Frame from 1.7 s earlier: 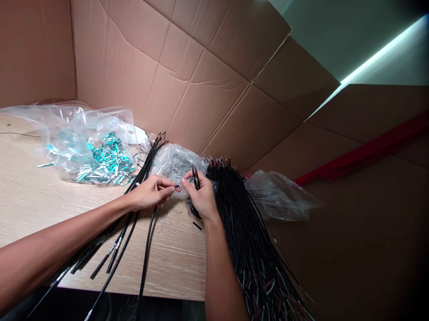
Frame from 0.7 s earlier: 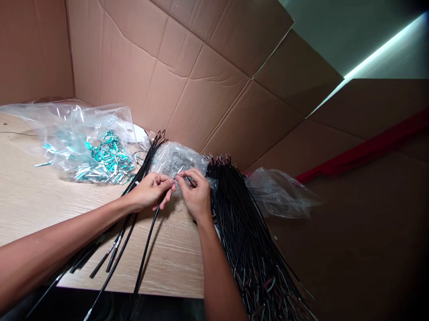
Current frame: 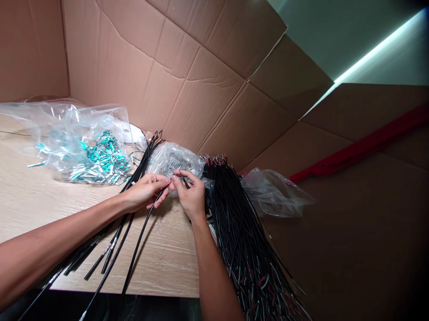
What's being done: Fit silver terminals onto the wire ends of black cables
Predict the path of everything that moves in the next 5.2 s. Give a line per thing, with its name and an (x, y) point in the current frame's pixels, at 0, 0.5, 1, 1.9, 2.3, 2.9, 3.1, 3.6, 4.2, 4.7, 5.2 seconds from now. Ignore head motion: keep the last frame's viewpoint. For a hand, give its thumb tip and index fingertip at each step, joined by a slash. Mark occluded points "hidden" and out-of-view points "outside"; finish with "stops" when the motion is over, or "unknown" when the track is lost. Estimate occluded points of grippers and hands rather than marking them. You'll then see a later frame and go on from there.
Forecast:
black cable: (139, 243) (130, 241) (126, 241) (125, 241) (121, 245) (121, 244) (121, 243) (121, 242) (114, 240) (109, 243) (111, 244)
left hand: (175, 180)/(174, 189) (170, 177)/(170, 185) (169, 177)/(169, 184) (170, 179)/(170, 186) (169, 187)/(161, 195) (166, 188)/(162, 193) (166, 180)/(166, 189) (170, 176)/(170, 187) (171, 182)/(169, 192) (170, 175)/(169, 186) (173, 177)/(170, 189)
right hand: (174, 176)/(173, 173) (184, 176)/(180, 185) (177, 178)/(175, 177) (179, 174)/(176, 187) (177, 178)/(174, 185) (175, 178)/(176, 191) (183, 175)/(180, 186) (177, 178)/(177, 182) (179, 176)/(178, 190) (177, 179)/(177, 184) (176, 178)/(174, 189)

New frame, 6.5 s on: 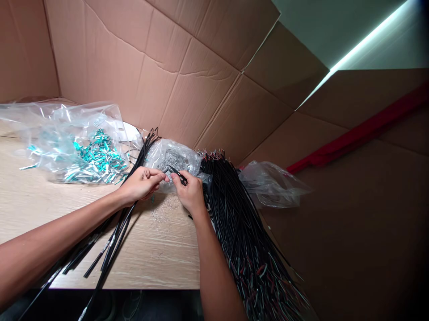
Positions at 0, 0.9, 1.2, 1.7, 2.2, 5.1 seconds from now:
small black snips: (180, 176) (184, 178) (188, 181) (185, 182) hidden (187, 167)
right hand: (173, 174)/(175, 184) (177, 171)/(175, 182) (180, 168)/(177, 182) (176, 170)/(174, 183) unknown

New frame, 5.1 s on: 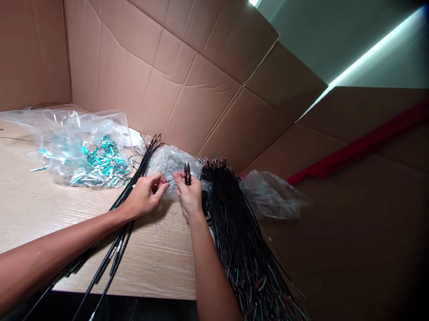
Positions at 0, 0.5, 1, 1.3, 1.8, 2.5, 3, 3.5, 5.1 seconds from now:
small black snips: (188, 175) (180, 177) (186, 179) (194, 177) (183, 179) (181, 184) (185, 184) (184, 177) (155, 158)
black cable: (115, 246) (116, 246) (114, 246) (115, 245) (117, 244) (116, 246) (107, 247) (97, 251) (112, 246)
left hand: (169, 185)/(163, 190) (168, 185)/(161, 190) (167, 185)/(170, 181) (172, 185)/(176, 184) (170, 179)/(166, 185) (168, 181)/(164, 190) stops
right hand: (174, 173)/(175, 176) (170, 177)/(174, 184) (173, 175)/(173, 177) (180, 174)/(182, 176) (187, 171)/(179, 183) (172, 178)/(168, 188) (175, 179)/(172, 190) (174, 174)/(172, 179) (145, 157)/(144, 155)

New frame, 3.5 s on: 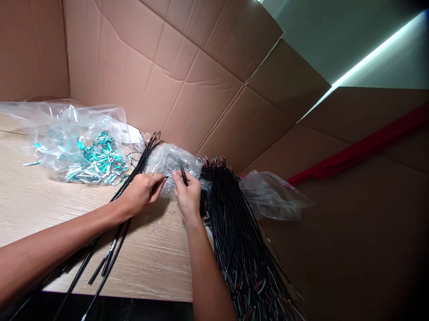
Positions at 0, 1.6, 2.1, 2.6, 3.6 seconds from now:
small black snips: (184, 175) (154, 155) (190, 168) (186, 174) (184, 173)
black cable: (92, 249) (108, 244) (110, 245) (112, 245) (157, 197)
left hand: (165, 181)/(164, 188) (166, 185)/(161, 188) (166, 173)/(162, 179) (168, 179)/(163, 184) (160, 161)/(161, 152)
right hand: (174, 171)/(172, 177) (144, 153)/(143, 151) (179, 161)/(176, 166) (171, 170)/(172, 173) (176, 168)/(171, 177)

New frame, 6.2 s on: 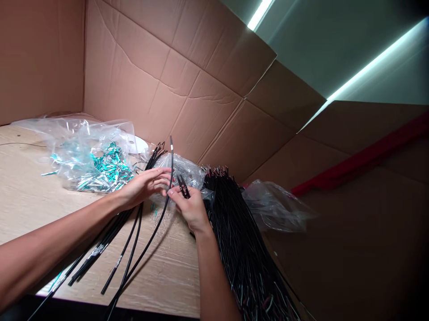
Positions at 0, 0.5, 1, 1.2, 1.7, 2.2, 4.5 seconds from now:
small black snips: (184, 187) (186, 186) (197, 184) (200, 184) (246, 193) (214, 190) (191, 186)
black cable: (153, 235) (134, 242) (126, 247) (125, 248) (122, 250) (122, 250) (128, 244)
left hand: (166, 172)/(174, 173) (166, 193)/(160, 193) (171, 204)/(162, 207) (177, 199)/(163, 205) (173, 198)/(160, 203) (165, 193)/(164, 198) (177, 196)/(169, 205)
right hand: (168, 189)/(169, 195) (177, 183)/(174, 190) (187, 179)/(181, 188) (191, 177)/(186, 187) (236, 178)/(229, 184) (201, 192)/(203, 189) (181, 184)/(180, 188)

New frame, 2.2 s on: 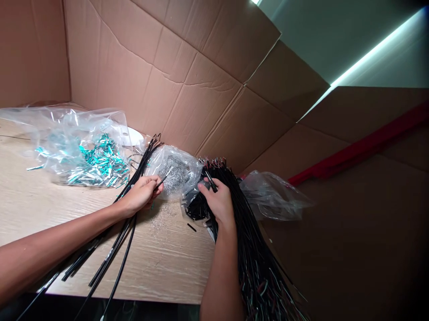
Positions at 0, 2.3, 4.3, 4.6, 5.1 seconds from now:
small black snips: (211, 182) (188, 178) hidden (183, 182) (183, 183)
black cable: (118, 244) (123, 238) (123, 242) (125, 242) (128, 240)
left hand: (161, 186)/(160, 191) (173, 188)/(165, 198) (175, 183)/(169, 192) (172, 180)/(166, 190) (173, 184)/(166, 194)
right hand: (198, 184)/(201, 181) (177, 177)/(176, 181) unknown

